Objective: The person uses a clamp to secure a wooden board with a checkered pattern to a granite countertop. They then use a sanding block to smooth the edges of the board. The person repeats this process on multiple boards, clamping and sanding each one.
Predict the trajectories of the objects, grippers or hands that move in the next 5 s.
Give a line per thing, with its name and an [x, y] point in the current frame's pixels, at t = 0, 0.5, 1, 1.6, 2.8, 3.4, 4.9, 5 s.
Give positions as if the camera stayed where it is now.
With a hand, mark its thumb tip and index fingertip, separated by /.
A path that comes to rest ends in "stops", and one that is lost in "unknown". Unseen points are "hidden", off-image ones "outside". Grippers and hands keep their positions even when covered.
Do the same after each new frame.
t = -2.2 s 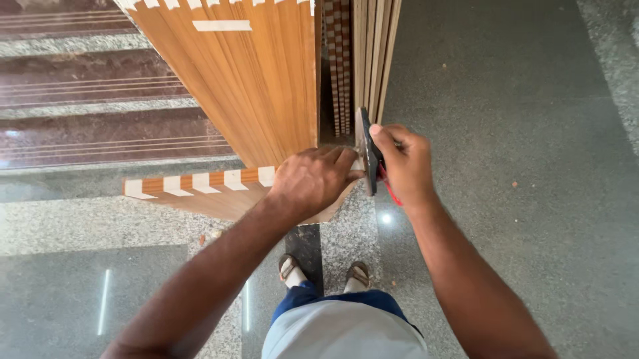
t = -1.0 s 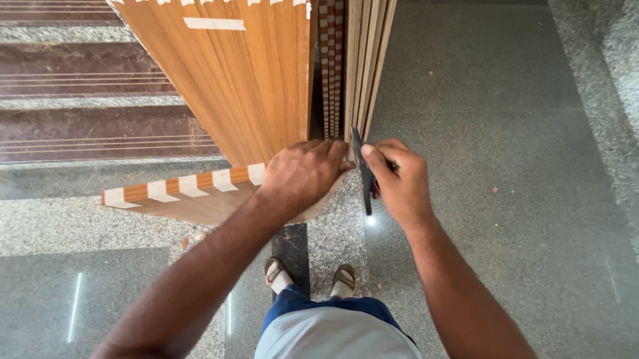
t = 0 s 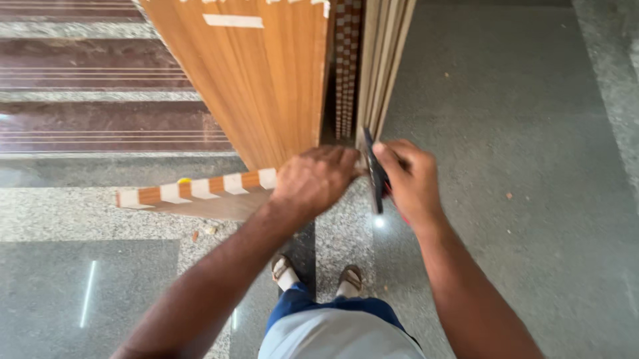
wooden board with taped edges: [228, 201] [237, 204] [247, 203] [242, 193] [233, 193] [233, 196] [232, 202] [232, 203]
small black and red hand plane: [374, 172] [396, 166] [387, 186] [383, 189] [366, 175] [365, 175] [366, 185] [367, 170]
left hand: [366, 173]/[351, 155] [364, 182]/[342, 164] [340, 154]/[337, 162] [331, 155]/[320, 147] [341, 174]/[326, 163] [351, 175]/[331, 159] [354, 180]/[334, 164] [358, 185]/[336, 171]
right hand: [380, 151]/[372, 157] [406, 141]/[402, 163] [397, 164]/[386, 175] [397, 170]/[381, 173] [381, 153]/[360, 156] [374, 155]/[364, 166] [376, 164]/[367, 173] [373, 151]/[366, 164]

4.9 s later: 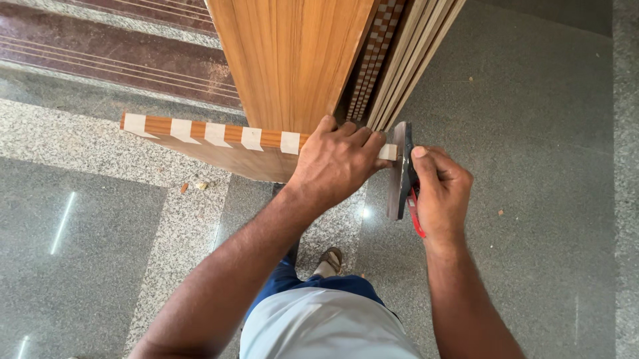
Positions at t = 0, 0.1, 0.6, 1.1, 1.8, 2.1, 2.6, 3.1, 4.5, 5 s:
wooden board with taped edges: [258, 158] [258, 159] [270, 157] [282, 159] [265, 145] [231, 163] [270, 162] [273, 156] [318, 144] [319, 256]
small black and red hand plane: [401, 172] [406, 157] [434, 184] [444, 200] [451, 189] [446, 103] outside outside outside outside
left hand: [390, 164]/[373, 143] [394, 170]/[374, 150] [398, 157]/[373, 143] [395, 129]/[381, 140] [395, 141]/[374, 120] [341, 186]/[324, 147] [357, 189]/[341, 164] [360, 178]/[345, 158] [335, 133]/[302, 108] [262, 133]/[234, 126]
right hand: [419, 153]/[405, 160] [418, 138]/[406, 151] [454, 168]/[439, 184] [461, 183]/[448, 194] [473, 169]/[452, 162] [452, 91]/[432, 66] outside outside [430, 227]/[422, 228] [473, 245]/[441, 216]

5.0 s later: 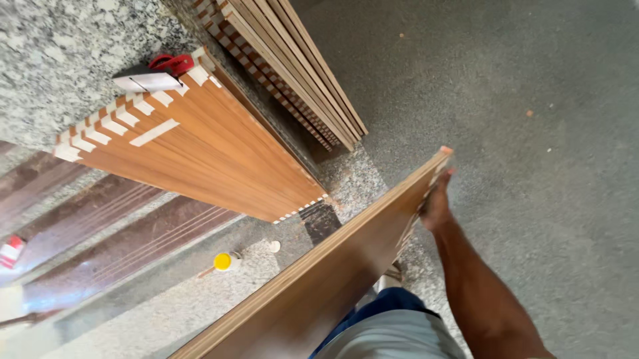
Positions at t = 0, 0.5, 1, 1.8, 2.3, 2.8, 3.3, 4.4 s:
wooden board with taped edges: [324, 279] [373, 257] [374, 221] [298, 184] [293, 206] [306, 198] [313, 198] [299, 195]
small black and red hand plane: [155, 78] hidden hidden hidden hidden [214, 50] [183, 63] [314, 354]
left hand: [201, 229]/[188, 237] [250, 299]/[266, 302] [258, 260]/[264, 249] [269, 213]/[267, 205] [266, 225]/[263, 215] [191, 81]/[192, 54] [163, 70]/[163, 66] outside/[307, 345]
right hand: [451, 172]/[416, 168] [488, 87]/[505, 63] [348, 123]/[390, 72] [261, 194]/[295, 160] [236, 227]/[267, 195] [231, 235]/[251, 202] [228, 228]/[242, 189] [189, 244]/[167, 216]

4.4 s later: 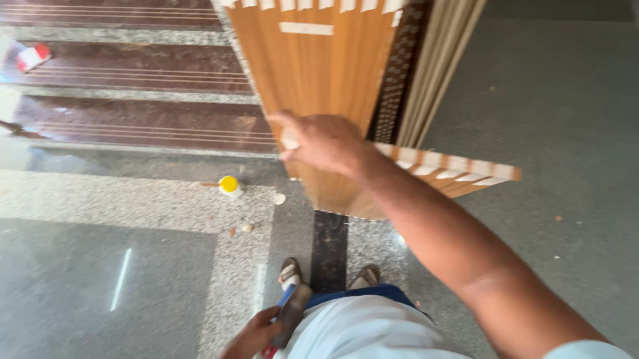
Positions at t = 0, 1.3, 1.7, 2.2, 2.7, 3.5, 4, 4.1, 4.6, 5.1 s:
wooden board with taped edges: [409, 176] [376, 181] stops
small black and red hand plane: [289, 317] [261, 150] [256, 137] [262, 135] [262, 132] [260, 140] [257, 164] [266, 129] [267, 125] [255, 167]
left hand: [285, 324]/[287, 306] [250, 142]/[258, 135] [249, 129]/[256, 133] [254, 122]/[262, 119] [254, 120]/[263, 118] [251, 129]/[261, 134] [247, 150]/[257, 146] [260, 119]/[268, 113] [259, 111]/[260, 119] [249, 150]/[254, 144]
right hand: [281, 160]/[274, 122] [279, 161]/[304, 148] [277, 167]/[299, 153] [284, 169]/[304, 154] [283, 162]/[303, 149] [281, 160]/[296, 144] [281, 161]/[301, 145] [287, 159]/[303, 144] [289, 157]/[304, 147] [279, 166]/[302, 150]

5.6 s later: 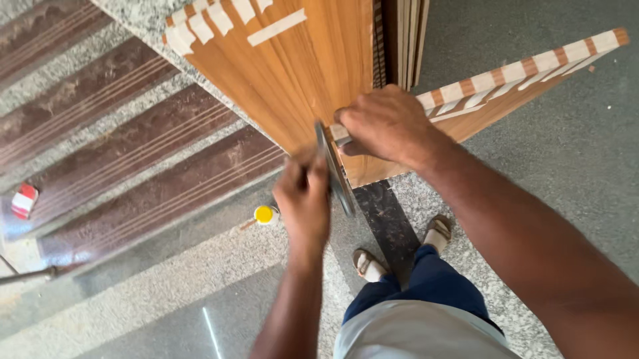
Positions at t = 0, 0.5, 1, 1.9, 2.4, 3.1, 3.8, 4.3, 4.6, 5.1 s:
small black and red hand plane: [333, 170] [320, 139] [315, 130] [318, 131] [320, 126] [339, 166] [321, 124] [329, 132] [327, 132] [332, 157]
left hand: [319, 156]/[319, 148] [303, 138]/[313, 135] [303, 116]/[311, 108] [303, 127]/[306, 125] [308, 114]/[312, 107] [328, 152]/[329, 143] [309, 115]/[313, 106] [315, 121]/[320, 120] [313, 122]/[318, 114] [322, 142]/[320, 131]
right hand: [345, 143]/[362, 127] [344, 154]/[362, 130] [351, 159]/[363, 134] [344, 156]/[354, 133] [346, 158]/[358, 130] [344, 141]/[357, 123] [348, 155]/[366, 131] [343, 144]/[356, 125] [347, 147]/[364, 125] [337, 143]/[351, 122]

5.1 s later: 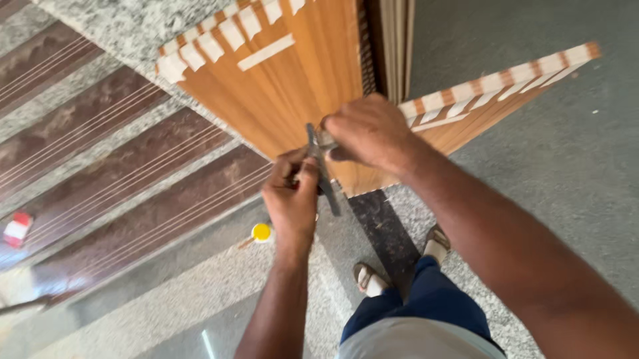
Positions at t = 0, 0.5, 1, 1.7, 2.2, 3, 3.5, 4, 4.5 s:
wooden board with taped edges: [451, 120] [451, 120] [449, 122] [454, 125] [465, 114] [420, 133] [474, 103] [476, 101] [479, 113]
small black and red hand plane: [321, 170] [321, 162] [307, 128] [317, 188] [353, 227] [353, 204] [352, 142] [340, 152] [326, 117]
left hand: [310, 155]/[308, 145] [308, 153]/[309, 148] [295, 118]/[301, 111] [304, 185]/[313, 180] [346, 219]/[348, 212] [342, 197]/[345, 186] [342, 133]/[339, 118] [327, 145]/[326, 131] [314, 106]/[314, 97]
right hand: [327, 156]/[340, 135] [337, 154]/[348, 137] [340, 162]/[354, 141] [332, 145]/[347, 130] [353, 73]/[354, 84] [370, 126]/[361, 117] [363, 148]/[373, 125] [358, 147]/[368, 127] [358, 160]/[372, 132]

